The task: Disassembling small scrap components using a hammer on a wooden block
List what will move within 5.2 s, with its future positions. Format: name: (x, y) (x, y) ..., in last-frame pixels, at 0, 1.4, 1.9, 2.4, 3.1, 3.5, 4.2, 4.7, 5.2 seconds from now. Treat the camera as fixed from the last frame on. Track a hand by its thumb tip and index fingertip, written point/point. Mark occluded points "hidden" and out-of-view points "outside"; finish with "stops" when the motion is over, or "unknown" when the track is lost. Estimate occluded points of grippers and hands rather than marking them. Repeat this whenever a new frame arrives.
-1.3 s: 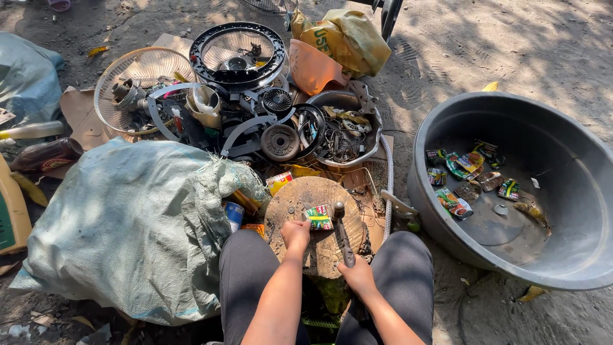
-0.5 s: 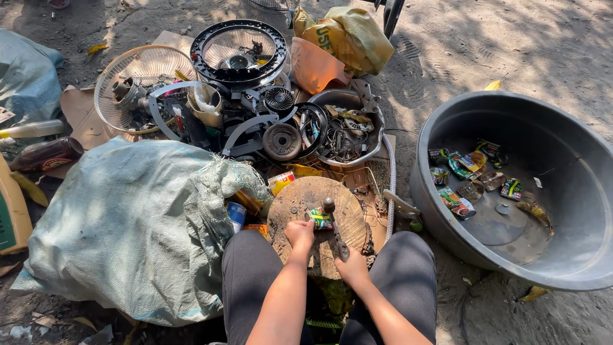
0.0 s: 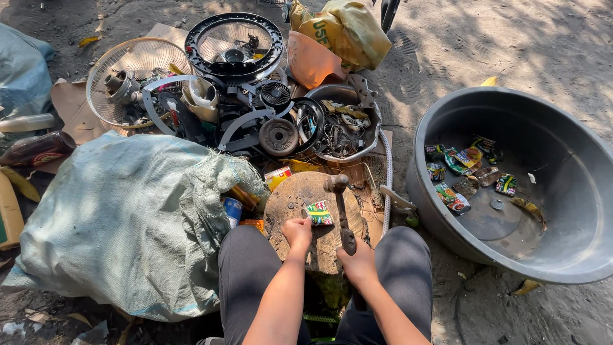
ball-peen hammer: (345, 225) (345, 249) (346, 249) (345, 240) (335, 232) (341, 250) (340, 249) (341, 250) (346, 240)
right hand: (341, 251)/(346, 255) (342, 274)/(343, 276) (342, 274)/(345, 277) (344, 266)/(347, 267) (335, 258)/(338, 259) (343, 276)/(345, 277) (343, 276)/(344, 274) (343, 276)/(345, 276) (346, 267)/(349, 267)

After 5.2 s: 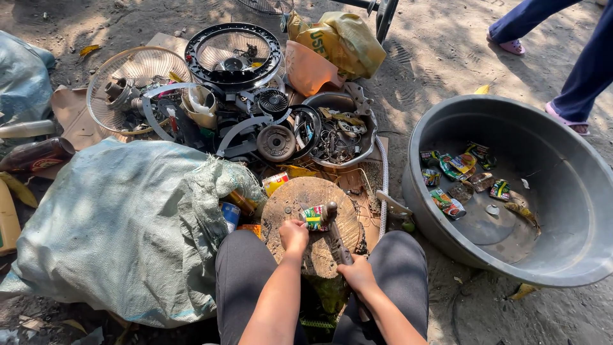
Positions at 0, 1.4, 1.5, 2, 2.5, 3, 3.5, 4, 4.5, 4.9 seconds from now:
ball-peen hammer: (340, 242) (341, 235) (341, 232) (332, 229) (338, 223) (336, 237) (335, 218) (334, 223) (336, 240) (346, 240)
left hand: (302, 227)/(306, 228) (306, 213)/(307, 211) (306, 212)/(307, 210) (308, 213)/(307, 211) (308, 213)/(307, 211) (304, 212)/(305, 213) (307, 215)/(306, 213) (305, 214)/(304, 213) (302, 216)/(304, 215) (303, 213)/(300, 208)
right hand: (340, 269)/(343, 269) (341, 262)/(345, 265) (343, 258)/(345, 260) (336, 253)/(339, 254) (338, 250)/(340, 251) (335, 262)/(338, 263) (330, 244)/(334, 245) (333, 252)/(336, 252) (336, 267)/(337, 268) (346, 264)/(348, 267)

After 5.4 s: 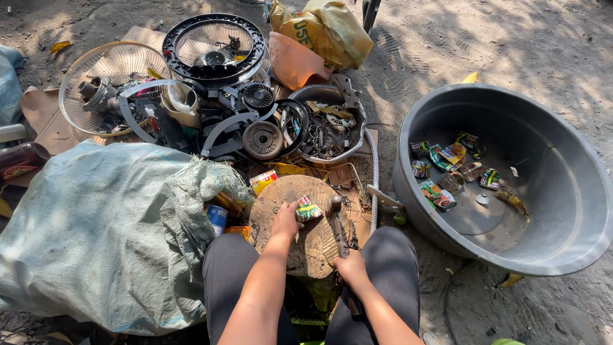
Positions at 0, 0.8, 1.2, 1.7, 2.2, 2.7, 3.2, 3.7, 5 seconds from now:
ball-peen hammer: (340, 235) (340, 234) (339, 235) (339, 238) (339, 239) (339, 239) (338, 227) (328, 220) (328, 201)
flattened green can with yellow stripe: (306, 209) (297, 198) (303, 197) (304, 197) (305, 197) (306, 200) stops
left hand: (297, 225)/(298, 202) (290, 204)/(279, 199) (297, 204)/(296, 197) (294, 204)/(296, 200) (294, 203)/(293, 200) (293, 200)/(293, 201) (294, 205)/(296, 207) stops
right hand: (338, 261)/(342, 266) (338, 259)/(340, 263) (337, 261)/(340, 266) (332, 264)/(339, 259) (333, 268)/(339, 265) (334, 269)/(339, 265) (336, 257)/(338, 254) (326, 248)/(330, 248) (327, 236)/(330, 233)

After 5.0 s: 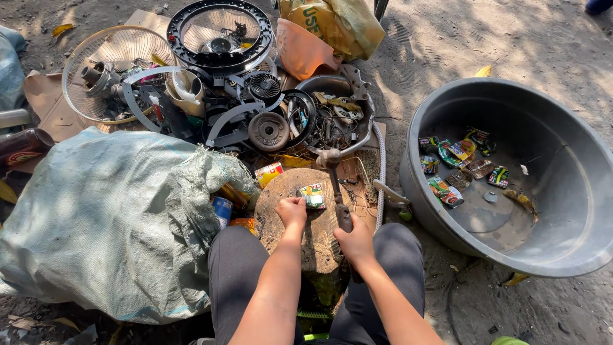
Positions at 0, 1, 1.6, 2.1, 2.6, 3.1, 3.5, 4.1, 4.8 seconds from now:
ball-peen hammer: (338, 196) (340, 215) (338, 218) (331, 222) (330, 228) (333, 227) (339, 201) (333, 212) (330, 218)
right hand: (337, 232)/(340, 229) (335, 245)/(338, 235) (339, 249)/(341, 246) (335, 248)/(337, 245) (331, 259)/(336, 255) (334, 255)/(335, 257) (333, 229)/(339, 228) (329, 242)/(334, 245) (333, 249)/(337, 249)

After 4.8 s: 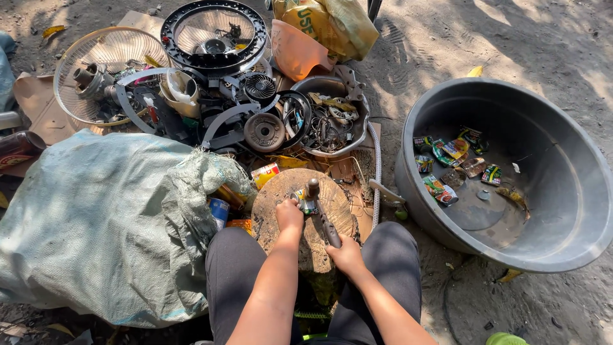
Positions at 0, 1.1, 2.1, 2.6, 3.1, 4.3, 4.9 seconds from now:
ball-peen hammer: (324, 218) (336, 219) (338, 224) (339, 223) (338, 223) (340, 222) (325, 212)
left hand: (297, 206)/(300, 206) (296, 207)/(297, 205) (302, 219)/(298, 193) (302, 201)/(290, 193) (298, 194)/(293, 195) (295, 199)/(297, 200) (298, 202)/(299, 200)
right hand: (327, 250)/(331, 249) (336, 253)/(337, 253) (337, 254)/(343, 253) (338, 254)/(341, 253) (338, 255)/(342, 253) (340, 252)/(341, 258) (323, 243)/(328, 249)

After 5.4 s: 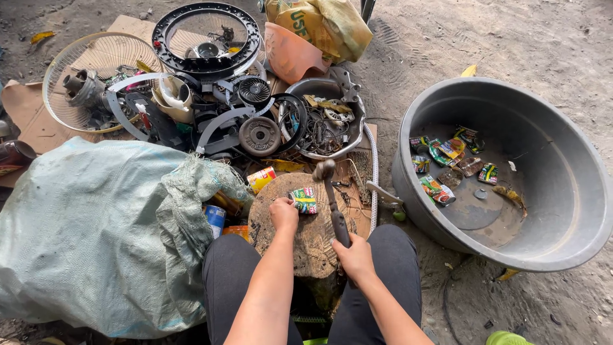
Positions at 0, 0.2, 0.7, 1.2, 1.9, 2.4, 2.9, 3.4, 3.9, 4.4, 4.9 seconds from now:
ball-peen hammer: (334, 208) (333, 202) (326, 223) (325, 224) (337, 222) (329, 233) (322, 225) (341, 225) stops
right hand: (331, 242)/(337, 251) (328, 235)/(332, 239) (331, 255)/(333, 261) (330, 258)/(331, 258) (334, 258)/(336, 264) (336, 270)/(338, 274) (328, 256)/(330, 256) (346, 260)/(349, 260) stops

